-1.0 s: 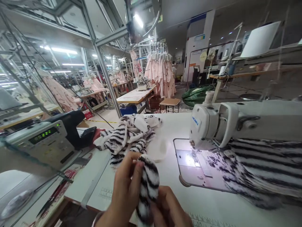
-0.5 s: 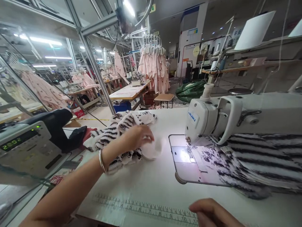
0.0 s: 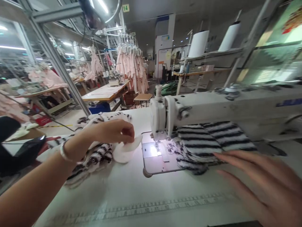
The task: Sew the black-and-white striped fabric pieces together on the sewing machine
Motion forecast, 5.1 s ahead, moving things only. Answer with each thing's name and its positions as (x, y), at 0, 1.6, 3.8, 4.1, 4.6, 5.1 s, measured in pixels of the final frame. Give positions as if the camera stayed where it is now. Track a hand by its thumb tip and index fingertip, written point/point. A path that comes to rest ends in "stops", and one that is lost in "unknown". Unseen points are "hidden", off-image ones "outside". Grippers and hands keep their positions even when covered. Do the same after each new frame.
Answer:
black-and-white striped fabric piece: (198, 142) (158, 193) (152, 180) (156, 171) (156, 166) (153, 161)
left hand: (133, 141)/(131, 143) (157, 170)/(158, 167) (148, 165)/(154, 158) (152, 167)/(158, 156) (151, 161)/(158, 151) (153, 174)/(157, 178)

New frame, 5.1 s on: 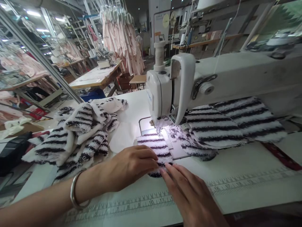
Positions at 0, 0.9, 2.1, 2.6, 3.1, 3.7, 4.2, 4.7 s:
black-and-white striped fabric piece: (155, 151) (149, 134) (153, 142) (153, 147) (156, 143) (151, 141) (148, 132) (143, 123)
left hand: (155, 168)/(160, 170) (149, 144)/(156, 146) (153, 144)/(158, 144) (153, 149)/(159, 146) (158, 150)/(161, 144) (156, 159)/(159, 160) (160, 151)/(165, 147) (151, 136)/(154, 136)
right hand: (185, 194)/(164, 173) (175, 158)/(156, 145) (176, 151)/(159, 142) (181, 151)/(161, 144) (189, 159)/(166, 144) (186, 177)/(164, 154) (180, 154)/(163, 145) (186, 163)/(165, 147)

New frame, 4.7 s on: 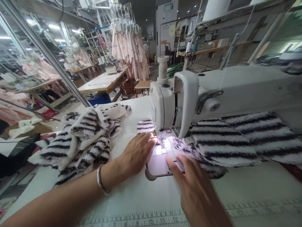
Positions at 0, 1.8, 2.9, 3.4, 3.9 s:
black-and-white striped fabric piece: (145, 131) outside (135, 208) (75, 126) (75, 126)
white oval fabric piece: (122, 145) (122, 145) (122, 145) (122, 145) (127, 134)
left hand: (153, 146)/(156, 146) outside (107, 207)/(119, 187) (96, 129)/(100, 124) (123, 134)/(123, 141)
right hand: (190, 179)/(168, 159) (146, 200)/(158, 222) unknown

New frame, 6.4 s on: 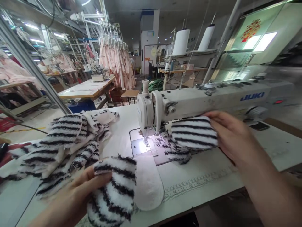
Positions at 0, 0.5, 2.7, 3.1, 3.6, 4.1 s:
black-and-white striped fabric piece: (113, 189) (144, 181) (148, 179) (145, 162) (145, 160) (144, 159)
left hand: (114, 176)/(113, 173) (139, 170)/(142, 160) (145, 170)/(152, 160) (141, 159)/(148, 149) (141, 158)/(147, 148) (139, 165)/(142, 167)
right hand: (209, 121)/(205, 119) (163, 182)/(162, 165) (162, 183)/(151, 170) (159, 165)/(148, 154) (161, 162)/(147, 151) (169, 180)/(151, 168)

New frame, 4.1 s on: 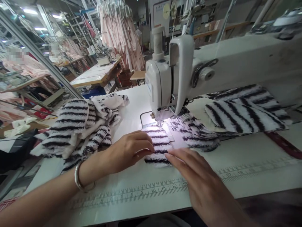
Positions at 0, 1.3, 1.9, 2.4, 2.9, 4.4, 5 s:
black-and-white striped fabric piece: (158, 145) (148, 127) (148, 131) (153, 137) (157, 138) (147, 122) (144, 118)
left hand: (153, 152)/(156, 154) (153, 136)/(159, 135) (147, 136)/(154, 138) (153, 138)/(158, 137) (155, 144)/(160, 139) (156, 136)/(162, 135) (149, 132)/(153, 131)
right hand: (190, 170)/(167, 156) (181, 142)/(161, 137) (178, 151)/(160, 139) (176, 147)/(158, 133) (179, 138)/(162, 136) (176, 142)/(163, 133) (187, 160)/(167, 144)

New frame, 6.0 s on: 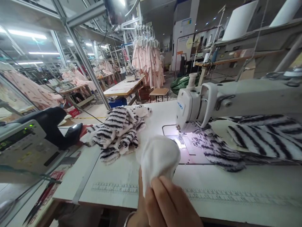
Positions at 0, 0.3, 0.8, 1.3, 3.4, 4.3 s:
black-and-white striped fabric piece: hidden hidden (175, 189) (171, 191) (119, 111) (119, 111)
white oval fabric piece: (159, 163) (167, 170) (183, 184) (182, 192) hidden hidden
white oval fabric piece: (143, 146) (143, 146) (143, 146) (143, 146) (176, 169) (202, 183)

